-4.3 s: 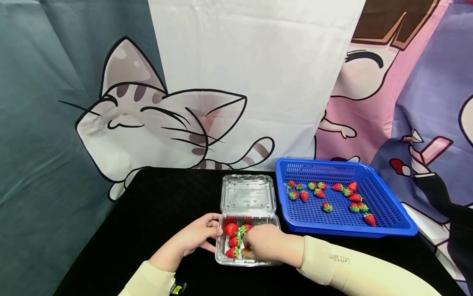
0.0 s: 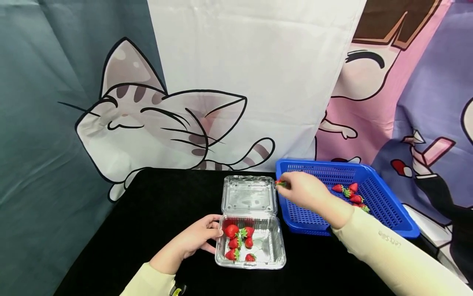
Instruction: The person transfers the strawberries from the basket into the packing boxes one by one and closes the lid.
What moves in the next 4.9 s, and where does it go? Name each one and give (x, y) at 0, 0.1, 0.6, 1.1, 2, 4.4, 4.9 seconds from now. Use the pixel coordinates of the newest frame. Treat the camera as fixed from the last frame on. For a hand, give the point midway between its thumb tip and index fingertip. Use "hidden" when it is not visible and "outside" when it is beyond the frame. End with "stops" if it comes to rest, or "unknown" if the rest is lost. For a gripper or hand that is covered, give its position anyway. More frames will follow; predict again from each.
red strawberry: (282, 183) (273, 194) (255, 243) (251, 247) stops
right hand: (278, 190) (270, 200) (251, 247) (253, 254) (267, 205) (322, 189) (321, 183)

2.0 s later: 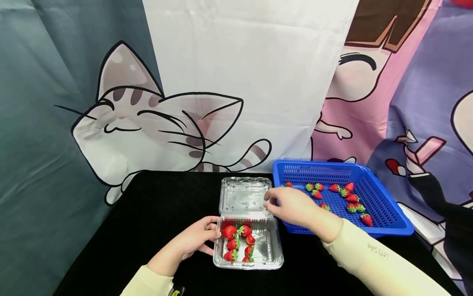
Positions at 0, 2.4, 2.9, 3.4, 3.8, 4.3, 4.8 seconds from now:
red strawberry: (319, 187) (317, 187) (317, 183) (313, 168) (303, 175) (272, 232) (264, 252)
right hand: (264, 205) (319, 189) (318, 183) (310, 173) (297, 181) (268, 234) (263, 254)

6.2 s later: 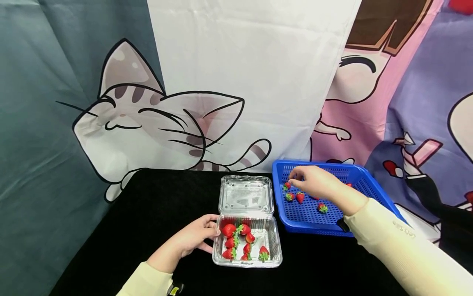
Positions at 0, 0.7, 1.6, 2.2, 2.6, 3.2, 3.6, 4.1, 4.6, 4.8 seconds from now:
red strawberry: (290, 197) (290, 197) (288, 195) (293, 176) (284, 182) (261, 237) (259, 240) (258, 242) (255, 247) (254, 247)
right hand: (290, 184) (294, 190) (292, 199) (294, 183) (283, 189) (264, 240) (263, 240) (263, 240) (257, 242) (258, 233)

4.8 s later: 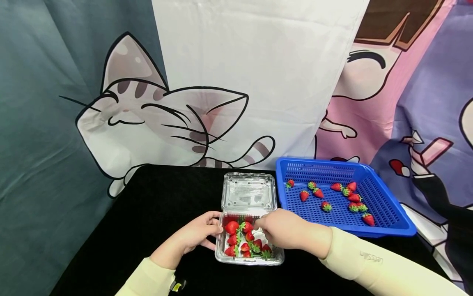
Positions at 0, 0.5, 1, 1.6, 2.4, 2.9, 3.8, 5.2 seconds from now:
red strawberry: (304, 195) (304, 195) (304, 195) (304, 195) (301, 192) (297, 176) (264, 230) (260, 231)
right hand: (260, 231) (282, 191) (303, 176) (306, 192) (301, 193) (295, 181) (267, 231) (277, 217)

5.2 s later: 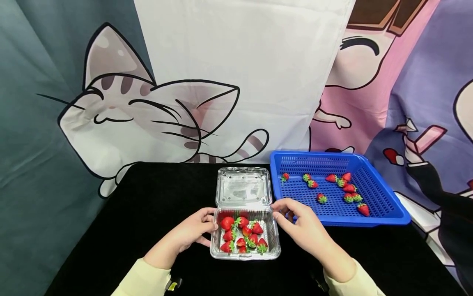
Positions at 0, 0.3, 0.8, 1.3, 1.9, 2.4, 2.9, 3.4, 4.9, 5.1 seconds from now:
clear plastic clamshell box: (245, 214) (245, 214) (245, 214) (242, 214) (240, 215) (240, 213) (240, 213) (238, 219) (240, 232) (240, 231)
left hand: (217, 220) (216, 220) (216, 220) (214, 221) (211, 217) (212, 211) (209, 209) (203, 210) (213, 219) (213, 218)
right hand: (272, 213) (269, 217) (265, 226) (265, 230) (266, 228) (266, 226) (266, 225) (268, 219) (262, 227) (263, 226)

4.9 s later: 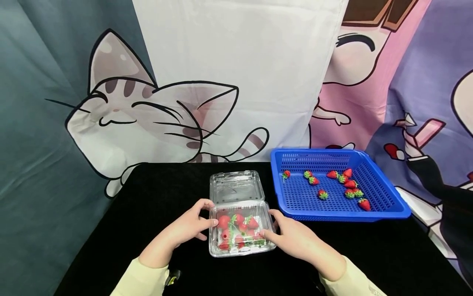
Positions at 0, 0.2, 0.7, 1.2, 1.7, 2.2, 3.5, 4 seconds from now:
left hand: (215, 216) (215, 215) (212, 224) (212, 227) (213, 226) (213, 227) (210, 226) (212, 221)
right hand: (263, 223) (263, 222) (265, 225) (270, 228) stops

